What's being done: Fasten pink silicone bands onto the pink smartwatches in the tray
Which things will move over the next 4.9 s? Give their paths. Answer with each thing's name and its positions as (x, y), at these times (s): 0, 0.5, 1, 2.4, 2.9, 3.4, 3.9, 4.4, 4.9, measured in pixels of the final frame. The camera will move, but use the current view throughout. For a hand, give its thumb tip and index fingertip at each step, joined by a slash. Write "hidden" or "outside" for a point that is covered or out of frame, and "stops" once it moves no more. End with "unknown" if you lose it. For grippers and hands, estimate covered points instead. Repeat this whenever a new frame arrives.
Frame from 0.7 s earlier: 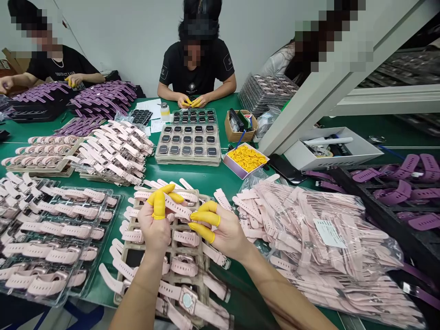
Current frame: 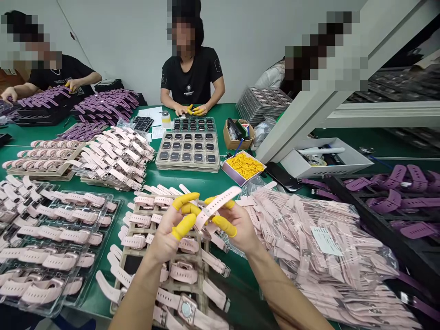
pink smartwatch with silicone band: (199, 221) (212, 214) (213, 216) (224, 219) (193, 252) (194, 252) (222, 248) (234, 260) (126, 302)
left hand: (197, 218)/(198, 197) (193, 216)/(196, 206) (185, 212)/(184, 223) (207, 213)/(197, 218) (212, 234)/(192, 218) (207, 229)/(196, 216) (207, 222)/(196, 218) (211, 224)/(198, 212) (133, 258)/(142, 245)
right hand: (212, 219)/(207, 204) (202, 225)/(196, 213) (205, 225)/(201, 212) (202, 223)/(199, 210) (207, 236)/(202, 220) (212, 233)/(208, 215) (218, 234)/(209, 220) (218, 235)/(209, 219) (208, 257)/(198, 218)

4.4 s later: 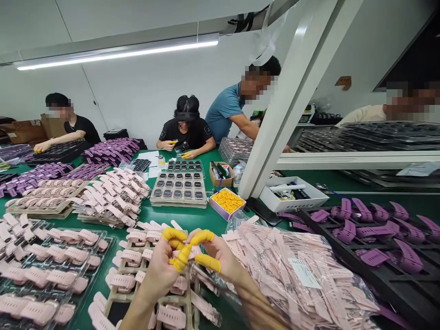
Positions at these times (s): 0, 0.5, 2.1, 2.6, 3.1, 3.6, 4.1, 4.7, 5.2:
pink smartwatch with silicone band: (191, 252) (134, 282) (115, 305) stops
pink smartwatch with silicone band: outside outside hidden (185, 254) (194, 237) (192, 244) (191, 242) (188, 243) (186, 243)
left hand: (191, 247)/(183, 240) (127, 280)/(135, 272) unknown
right hand: (197, 258)/(192, 247) (188, 278)/(182, 243) unknown

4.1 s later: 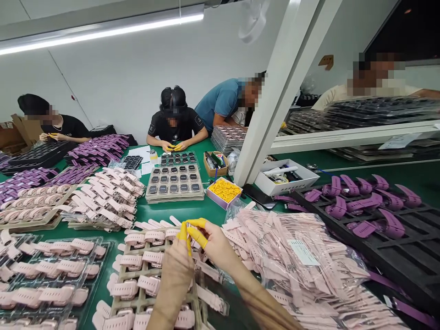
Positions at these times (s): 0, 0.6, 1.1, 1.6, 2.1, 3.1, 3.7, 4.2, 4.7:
pink smartwatch with silicone band: (192, 237) (190, 237) (187, 237) (168, 242) (159, 246) (164, 248) (181, 246) stops
left hand: (179, 246)/(186, 242) (181, 245)/(185, 231) (187, 240)/(189, 223) (163, 232)/(166, 224) (142, 230)/(149, 226) (156, 233)/(159, 221) (181, 245)/(181, 224) (173, 239)/(177, 231) (179, 239)/(176, 249)
right hand: (187, 227)/(184, 226) (186, 228)/(189, 228) (188, 236)/(184, 231) (183, 252)/(180, 247) (180, 260)/(179, 248) (183, 258)/(178, 256) (196, 242)/(192, 228) (188, 249)/(182, 238) (190, 248)/(183, 238)

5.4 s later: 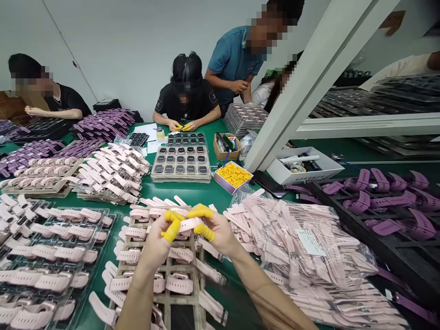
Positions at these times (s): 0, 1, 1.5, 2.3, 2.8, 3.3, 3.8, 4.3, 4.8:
pink smartwatch with silicone band: (187, 225) (189, 225) (192, 226) (191, 234) (193, 231) (193, 229) (188, 232) (192, 231) (187, 227)
left hand: (183, 221)/(182, 227) (185, 223)/(188, 226) (189, 225)/(189, 222) (189, 227)/(178, 225) (191, 226)/(180, 221) (189, 225)/(181, 219) (184, 223)/(180, 217) (190, 225)/(182, 219) (184, 225)/(171, 216)
right hand: (197, 230)/(188, 218) (193, 231)/(189, 218) (192, 233)/(190, 220) (197, 243)/(190, 227) (200, 242)/(191, 227) (206, 237)/(193, 219) (196, 248)/(188, 230) (196, 246)/(189, 230) (201, 244)/(190, 224)

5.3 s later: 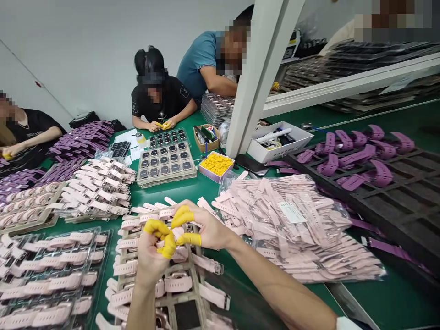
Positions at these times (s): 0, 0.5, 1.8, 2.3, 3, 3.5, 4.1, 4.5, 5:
pink smartwatch with silicone band: (175, 237) (176, 244) (186, 329) stops
pink smartwatch with silicone band: hidden hidden outside (139, 310) (176, 238) (183, 228) (180, 232) (181, 230) (168, 231)
left hand: (174, 232)/(165, 232) (180, 241)/(176, 226) outside outside (154, 215)/(160, 219) (174, 229)/(178, 210) (170, 230)/(171, 208) (174, 232)/(180, 217) (160, 225)/(162, 211)
right hand: (177, 247)/(173, 233) (181, 253)/(175, 240) outside/(178, 329) unknown

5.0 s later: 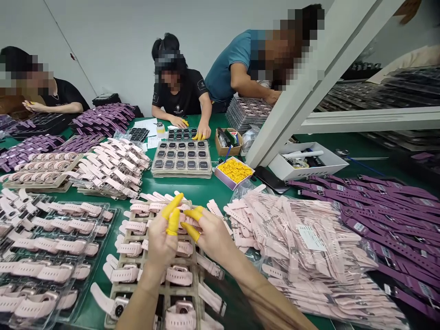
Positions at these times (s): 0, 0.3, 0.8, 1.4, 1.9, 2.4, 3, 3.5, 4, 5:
pink smartwatch with silicone band: (182, 221) (164, 222) (165, 222) (192, 224) (182, 223) (182, 220) (185, 222) (189, 223) (192, 222) (193, 234)
left hand: (178, 213)/(180, 200) (143, 205)/(151, 196) (149, 205)/(156, 196) (191, 226)/(196, 209) (178, 217)/(174, 200) (170, 218)/(180, 223) (184, 217)/(178, 224) (187, 219)/(187, 226) (191, 217)/(189, 222) (192, 227)/(180, 221)
right hand: (185, 224)/(180, 217) (182, 230)/(179, 219) (182, 234)/(179, 228) (196, 216)/(194, 214) (191, 228)/(184, 217) (190, 229)/(186, 217) (192, 230)/(189, 215) (191, 233)/(187, 215) (190, 229)/(187, 217) (196, 245)/(188, 229)

